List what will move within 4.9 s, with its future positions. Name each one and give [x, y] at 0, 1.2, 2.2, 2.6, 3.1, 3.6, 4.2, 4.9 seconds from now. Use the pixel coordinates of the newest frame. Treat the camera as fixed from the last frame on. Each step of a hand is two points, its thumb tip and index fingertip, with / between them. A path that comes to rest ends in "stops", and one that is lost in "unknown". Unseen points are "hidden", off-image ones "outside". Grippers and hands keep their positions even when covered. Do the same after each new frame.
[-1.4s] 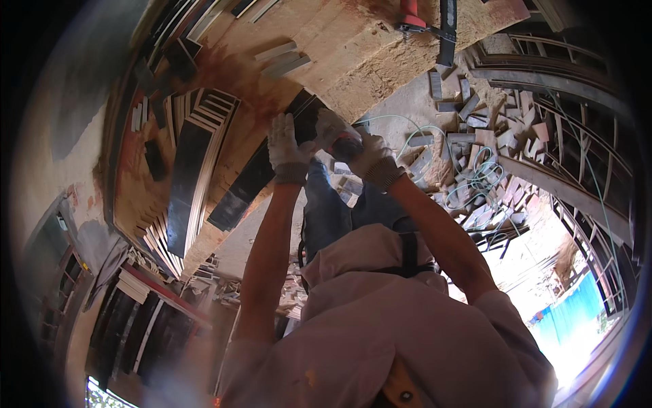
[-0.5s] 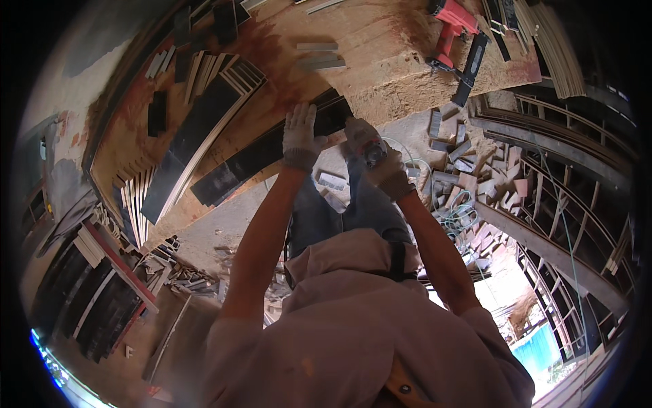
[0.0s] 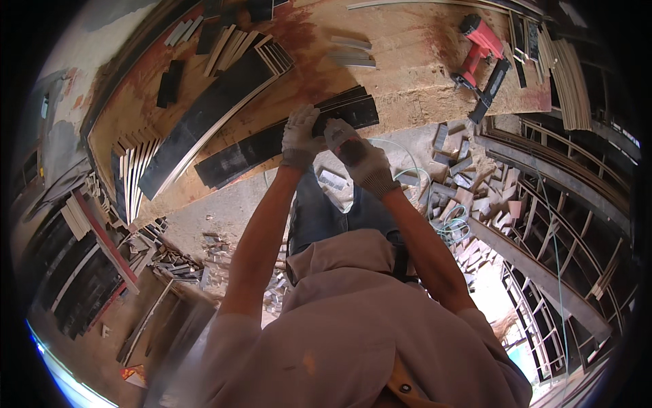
gray pneumatic nail gun: [346, 144] [445, 184] [386, 221] [385, 226] [396, 225] [428, 220] [422, 186] [399, 168]
long black plywood plank: [280, 141] [208, 187] [114, 186] stops
small black plywood block: [351, 114] [285, 160] [130, 155] [129, 158] hidden hidden hidden hidden
small black plywood block: [174, 81] [174, 81] [174, 81] [167, 84] [213, 97] [346, 115] stops
left hand: [324, 136]/[317, 108] [244, 183]/[222, 151] [125, 171]/[98, 160] [177, 88]/[166, 85] [194, 114]/[190, 93] [342, 125]/[330, 96] [339, 131]/[329, 101] unknown
right hand: [344, 160]/[353, 142] [431, 192]/[435, 187] [368, 228]/[375, 229] [365, 234]/[371, 239] [374, 252]/[375, 257] [411, 227]/[412, 234] [408, 197]/[416, 197] [392, 181]/[401, 169]

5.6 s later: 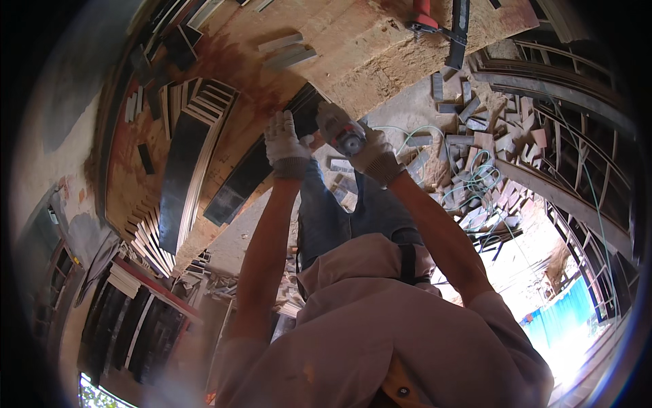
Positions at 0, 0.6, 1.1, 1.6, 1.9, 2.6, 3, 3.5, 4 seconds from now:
gray pneumatic nail gun: [341, 131] [354, 134] [409, 111] [440, 115] [497, 131] [506, 163] [532, 148] [574, 219] [558, 255]
silver strip of nails: [294, 59] [294, 59] [294, 59] [294, 59] [294, 59] [294, 61] [413, 92] [505, 232] [497, 276]
left hand: [308, 136]/[287, 111] [311, 135]/[290, 109] [371, 178]/[341, 129] [387, 199]/[347, 160] [338, 184]/[326, 174] [276, 68]/[268, 66] [379, 124]/[373, 88] [453, 272]/[484, 259] [431, 316]/[452, 318]
right hand: [345, 152]/[353, 131] [357, 153]/[361, 132] [404, 143]/[393, 132] [439, 135]/[421, 117] [497, 142]/[494, 162] [486, 184]/[486, 186] [515, 181]/[505, 150] [530, 247]/[535, 234] [509, 271]/[513, 270]

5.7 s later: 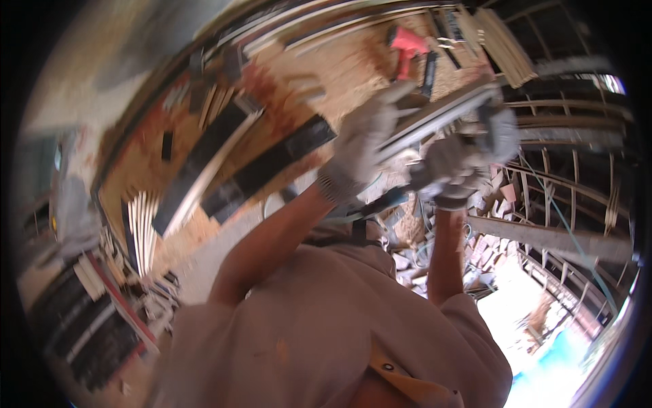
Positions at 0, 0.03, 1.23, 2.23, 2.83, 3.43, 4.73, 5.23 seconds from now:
gray pneumatic nail gun: [487, 131] [495, 128] [357, 152] [323, 163] [406, 164] [366, 189] [377, 237] [378, 226]
long black plywood plank: [267, 168] [267, 168] [267, 168] [267, 168] [209, 224] [121, 239] [122, 227] [122, 227]
small black plywood block: [309, 138] [309, 138] [309, 138] [309, 138] [260, 187] [131, 210] [132, 222] hidden
small black plywood block: [166, 145] [166, 145] [166, 145] [166, 145] [166, 145] [166, 145] [168, 147] [247, 146]
left hand: [382, 115]/[402, 87] [393, 115]/[415, 90] unknown
right hand: [477, 157]/[467, 144] [488, 157]/[479, 143] [351, 171]/[369, 160] [324, 178]/[325, 160] [402, 189]/[399, 178] [363, 205]/[366, 196] [362, 254]/[369, 248] [365, 236]/[369, 238]

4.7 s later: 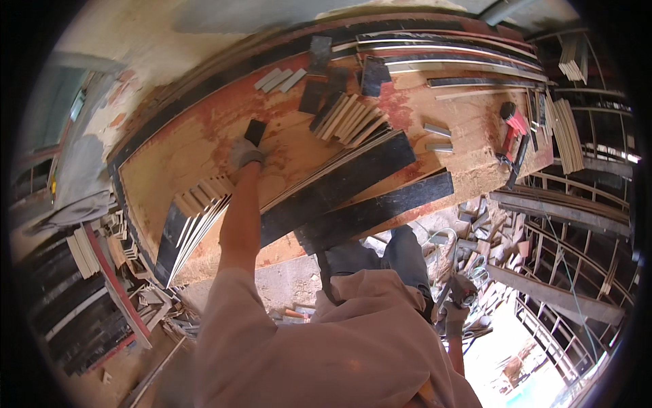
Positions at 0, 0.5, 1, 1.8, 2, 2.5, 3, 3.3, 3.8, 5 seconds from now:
gray pneumatic nail gun: [459, 291] [456, 279] [476, 256] [470, 231] [462, 221] [457, 206] [453, 209] [457, 208] [439, 210] [491, 235]
long black plywood plank: [375, 212] [375, 212] [375, 212] [375, 212] [375, 212] [375, 212] [375, 212] [375, 212] [375, 212] [372, 257]
small black plywood block: [253, 136] [422, 198] [437, 188] [435, 187] [437, 188] [438, 187] [438, 187] [438, 187] [438, 187] [438, 245]
left hand: [270, 145]/[248, 141] [415, 212]/[411, 182] [426, 202]/[430, 179] [422, 201]/[423, 178] [423, 200]/[423, 177] [424, 200]/[421, 175] [424, 200]/[421, 176] [427, 201]/[423, 176] [419, 202]/[414, 185] [405, 258]/[413, 230]
right hand: [444, 303]/[449, 299] [445, 287]/[447, 288] [467, 267]/[471, 265] [467, 243]/[469, 235] [458, 234]/[461, 226] [455, 221]/[458, 207] [454, 224]/[459, 211] [456, 224]/[460, 211] [440, 224]/[442, 208] [482, 250]/[481, 245]

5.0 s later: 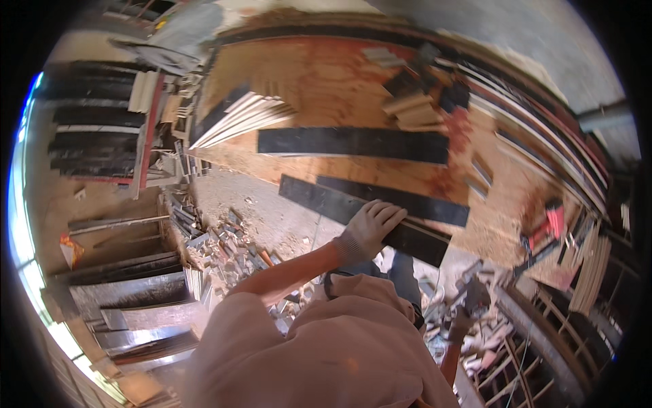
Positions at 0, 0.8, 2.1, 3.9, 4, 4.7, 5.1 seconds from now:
gray pneumatic nail gun: [474, 298] [438, 315] [434, 338] [456, 242] [456, 241] [457, 245] [449, 244]
long black plywood plank: [359, 216] [231, 104] hidden hidden hidden hidden hidden
small black plywood block: [419, 243] [247, 89] hidden hidden hidden hidden hidden
small black plywood block: [398, 83] [398, 83] [433, 93] [449, 210] stops
left hand: [384, 236]/[405, 212] [236, 108]/[237, 81] [432, 112]/[427, 86] [434, 221]/[444, 197] [434, 222]/[444, 197] [435, 221]/[446, 197] [431, 221]/[438, 196]
right hand: [458, 305]/[460, 301] [420, 317]/[421, 321] [419, 341]/[416, 345] [450, 252]/[457, 245] [451, 250]/[458, 243] [448, 255]/[459, 248] [441, 253]/[451, 245]

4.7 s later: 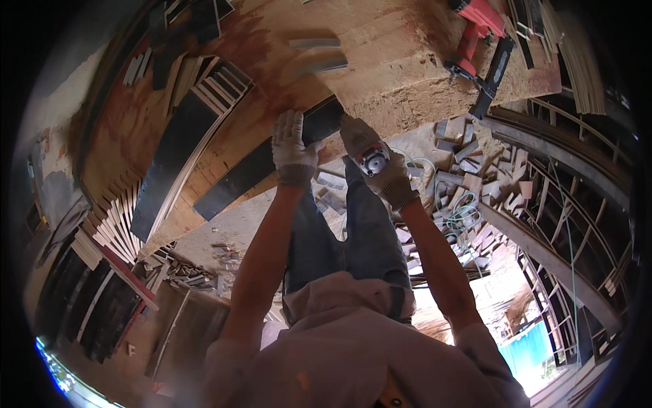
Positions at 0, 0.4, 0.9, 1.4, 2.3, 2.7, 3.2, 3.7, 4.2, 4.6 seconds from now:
gray pneumatic nail gun: [365, 146] [350, 155] [334, 154] [374, 164] [406, 208] [393, 256] [408, 273] [430, 232] [421, 181] [398, 171]
long black plywood plank: [262, 163] [262, 163] [262, 163] [259, 166] [104, 239] [100, 234] [100, 234] hidden hidden hidden
small black plywood block: [320, 121] [320, 121] [320, 121] [312, 125] [99, 218] [91, 234] hidden hidden hidden hidden
small black plywood block: hidden hidden hidden hidden [175, 59] [175, 59] [175, 59] [227, 93] [320, 119] [321, 118]
left hand: [319, 141]/[300, 110] [311, 147]/[291, 118] [306, 150]/[290, 124] [314, 152]/[284, 120] [114, 240]/[94, 226] [99, 232]/[76, 238] [199, 76]/[196, 82] [234, 125]/[203, 93] [318, 139]/[300, 108] [316, 140]/[302, 110]
right hand: [361, 167]/[371, 146] [348, 174]/[354, 154] [335, 174]/[341, 154] [369, 190]/[366, 183] [393, 226]/[397, 221] [378, 264]/[383, 271] [389, 282]/[395, 278] [413, 247]/[414, 257] [403, 195]/[414, 189] [383, 190]/[398, 177]

